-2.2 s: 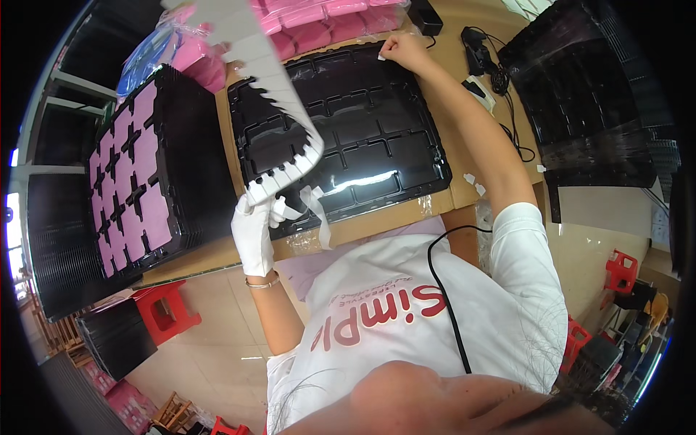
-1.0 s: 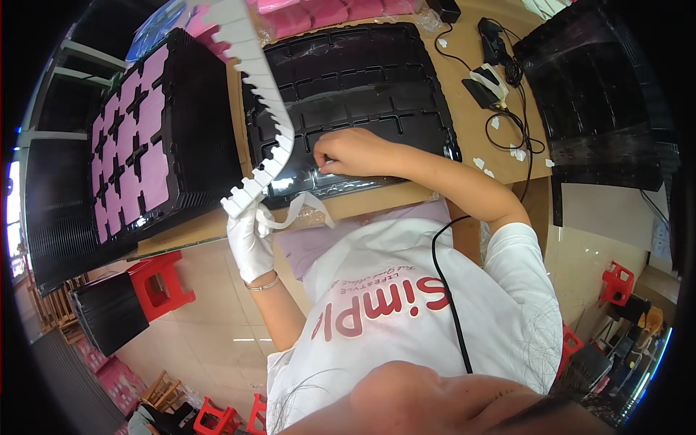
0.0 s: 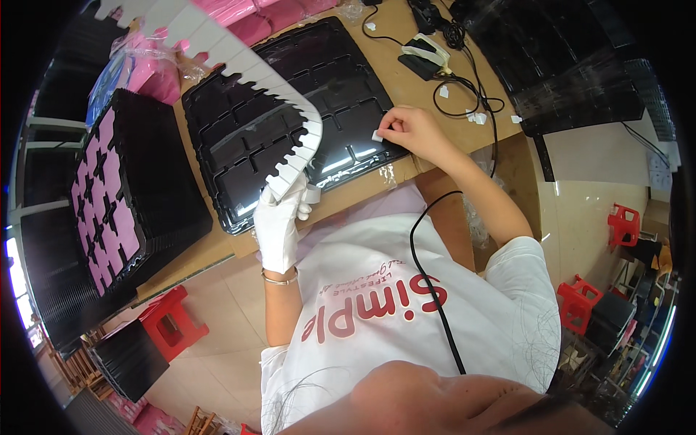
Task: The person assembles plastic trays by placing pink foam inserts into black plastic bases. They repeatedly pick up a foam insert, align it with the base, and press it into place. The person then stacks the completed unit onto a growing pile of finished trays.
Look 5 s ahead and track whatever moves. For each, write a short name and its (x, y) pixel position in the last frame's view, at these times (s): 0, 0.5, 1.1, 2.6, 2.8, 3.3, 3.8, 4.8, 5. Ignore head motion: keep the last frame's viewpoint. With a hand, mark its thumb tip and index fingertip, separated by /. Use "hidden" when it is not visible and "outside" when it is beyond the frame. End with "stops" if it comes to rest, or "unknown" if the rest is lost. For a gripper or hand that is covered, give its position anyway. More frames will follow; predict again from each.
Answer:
white strip of adhesive tabs: (291, 96) (299, 90) (290, 94) (287, 96) (285, 98) (283, 95) (244, 142) (204, 132) (204, 132)
small white adhesive tab: (377, 136) (377, 135) (380, 150) (378, 150) (376, 150) (378, 154) hidden hidden hidden
left hand: (297, 180)/(298, 176) (303, 190)/(301, 179) (303, 202)/(301, 187) (301, 206)/(300, 192) (300, 206)/(298, 193) (302, 204)/(299, 195) (324, 271)/(325, 256) (256, 215)/(248, 205) (259, 214)/(249, 205)
right hand: (380, 133)/(385, 129) (377, 134)/(386, 128) (386, 148)/(390, 140) (378, 150)/(385, 140) (379, 148)/(384, 140) (383, 172)/(388, 168) (506, 191)/(508, 188) (398, 163)/(389, 157) (395, 162)/(389, 156)

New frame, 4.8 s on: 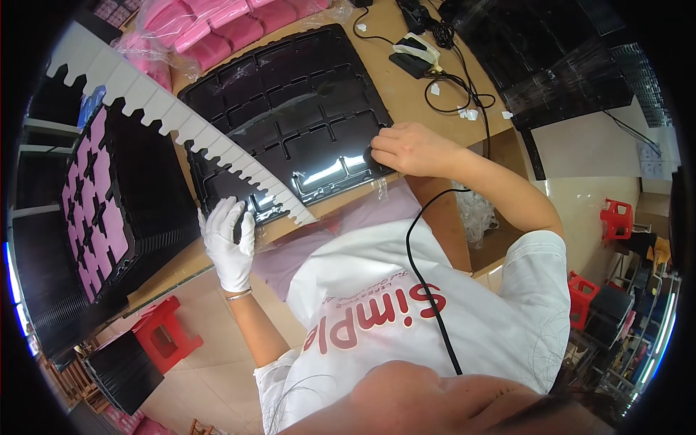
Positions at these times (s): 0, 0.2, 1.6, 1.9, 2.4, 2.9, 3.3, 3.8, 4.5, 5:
pink foam insert: hidden hidden hidden outside outside (233, 20) (260, 87) (274, 112) stops
left hand: (249, 216)/(240, 205) (251, 216)/(241, 205) (274, 219)/(248, 203) (251, 212)/(237, 205) (211, 142)/(210, 132) (161, 75)/(171, 71) (210, 172)/(211, 177) (220, 204)/(207, 202) (223, 123)/(208, 107) (248, 206)/(241, 188)
right hand: (392, 160)/(383, 154) (389, 159)/(383, 153) (324, 30)/(322, 23) outside outside (315, 8)/(319, 11) (363, 100)/(364, 89) (379, 127)/(385, 107) (307, 62)/(306, 42) (378, 149)/(359, 128)

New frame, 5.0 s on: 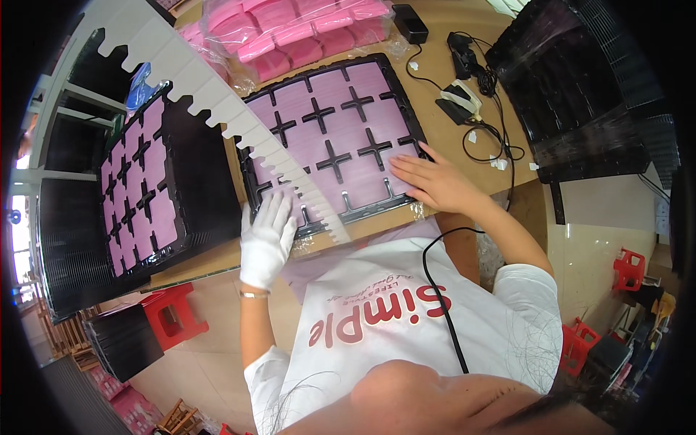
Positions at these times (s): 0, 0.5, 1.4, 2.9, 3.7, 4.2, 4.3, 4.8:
white strip of adhesive tabs: (239, 122) (239, 122) (239, 122) (189, 175) (218, 155) (210, 158) (215, 159) (218, 185)
black plastic tray: (332, 147) (321, 146) (137, 191) stops
pink foam insert: (329, 145) (323, 142) (135, 191) stops
small white adhesive tab: hidden hidden hidden (297, 215) (259, 113) (259, 115) hidden hidden
left hand: (291, 219)/(286, 201) (263, 210)/(257, 207) (129, 224)/(113, 215) (269, 206)/(272, 202) (264, 202)/(262, 196) (263, 200)/(264, 195) (263, 200)/(262, 195) (260, 219)/(259, 212)
right hand: (413, 185)/(400, 164) (427, 173)/(431, 143) (427, 159)/(425, 124) (311, 218)/(313, 214) (259, 115)/(262, 109) (259, 115)/(261, 109) (259, 127)/(262, 123) (293, 228)/(291, 222)

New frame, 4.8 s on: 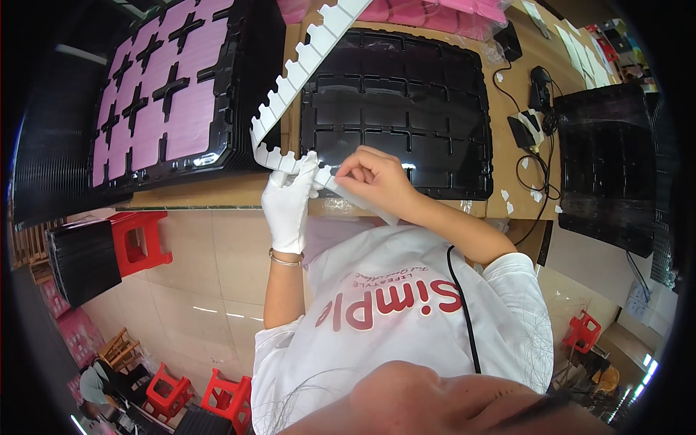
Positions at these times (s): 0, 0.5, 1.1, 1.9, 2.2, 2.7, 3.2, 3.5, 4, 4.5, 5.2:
white strip of adhesive tabs: (278, 103) (290, 105) (296, 103) (303, 44) (314, 39) (321, 47) (384, 64) (393, 66) (409, 63) (407, 64) (396, 13)
small white adhesive tab: (331, 179) (329, 171) (368, 165) hidden hidden hidden hidden hidden hidden hidden hidden
small white adhesive tab: hidden hidden (343, 182) (459, 64) (454, 65) (453, 140) (440, 177) (476, 196) hidden hidden hidden
small white adhesive tab: hidden hidden hidden hidden hidden hidden (417, 175) (447, 194) (468, 176) (473, 178) hidden
left hand: (309, 160)/(305, 153) (302, 176)/(299, 170) (300, 172)/(296, 167) (325, 141)/(323, 137) (326, 143)/(325, 141) (347, 152)/(346, 148) (403, 156)/(399, 156) (407, 152)/(402, 154) (409, 157)/(403, 160) (405, 171)/(397, 168) (379, 233)/(376, 223)
right hand: (342, 183)/(343, 176) (331, 167)/(337, 161) (348, 176)/(343, 173) (461, 61)/(462, 61) (457, 62)/(462, 62) (459, 131)/(456, 133) (416, 176)/(417, 171) (455, 192)/(455, 187) (468, 173)/(472, 172) (525, 242)/(528, 243) outside

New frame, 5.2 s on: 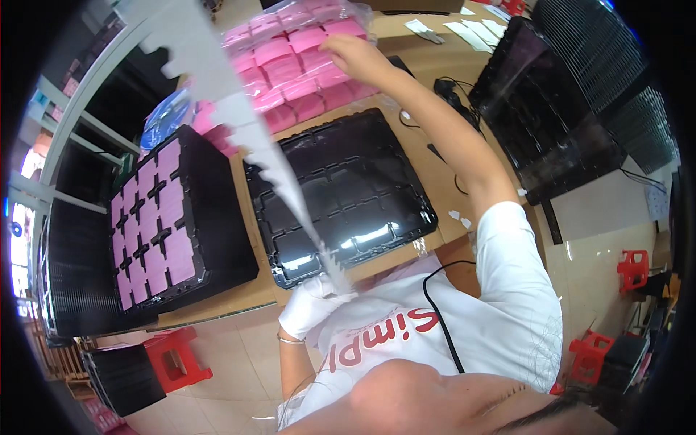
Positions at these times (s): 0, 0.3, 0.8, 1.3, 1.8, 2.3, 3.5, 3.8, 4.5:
white strip of adhesive tabs: (259, 147) (279, 118) (285, 189) stops
black plastic tray: (337, 194) (337, 194) (337, 194) (337, 194) (337, 194) (337, 194) (334, 197) (328, 184) (156, 223)
pink foam insert: (291, 54) (292, 44) (287, 46) (308, 104) (333, 183) (338, 193) (335, 196) (326, 183) (150, 220)
left hand: (352, 298)/(348, 291) (346, 300)/(342, 292) (260, 213)/(286, 222) (240, 154)/(252, 148) (290, 253)/(281, 276) (281, 255)/(276, 281) (271, 257)/(254, 252) (259, 243)/(234, 226) (104, 292)/(99, 285)
right hand: (328, 57)/(324, 48) (310, 51)/(309, 47) (310, 37)/(313, 37) (374, 109)/(376, 100) (406, 198)/(408, 182) (418, 188)/(426, 168) (429, 210)/(427, 186) (430, 206)/(428, 183) (433, 200)/(430, 177)

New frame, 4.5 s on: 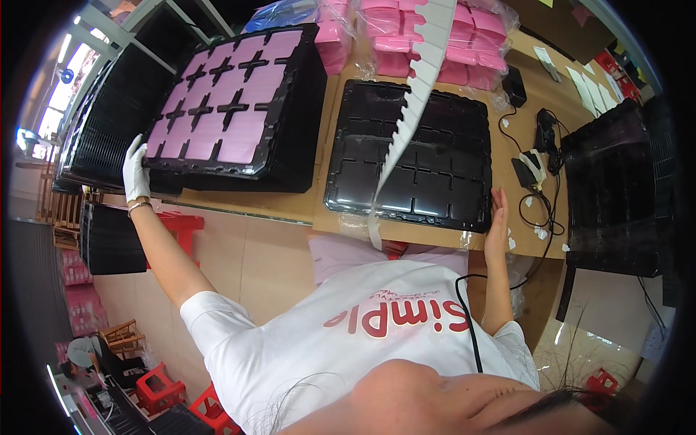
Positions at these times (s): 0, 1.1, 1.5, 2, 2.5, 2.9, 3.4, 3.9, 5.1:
white strip of adhesive tabs: (415, 103) (415, 103) (415, 103) (380, 152) (376, 148) (317, 123) (318, 109) (318, 102) (282, 134)
small white adhesive tab: hidden hidden hidden hidden hidden (360, 200) (364, 106) (365, 102) hidden
left hand: (142, 144)/(139, 137) (275, 132)/(265, 105) (283, 141)/(268, 116) (363, 204)/(366, 192) (371, 203)/(356, 181) (342, 161)/(344, 166) (337, 170)/(335, 181) (340, 172)/(337, 178) (306, 182)/(306, 188)
right hand: (497, 207)/(502, 187) (439, 207)/(433, 175) (436, 207)/(427, 182) (374, 231)/(370, 212) (369, 210)/(372, 200) (367, 207)/(370, 202) (366, 107)/(368, 105) (366, 99)/(369, 96) (357, 193)/(358, 189)

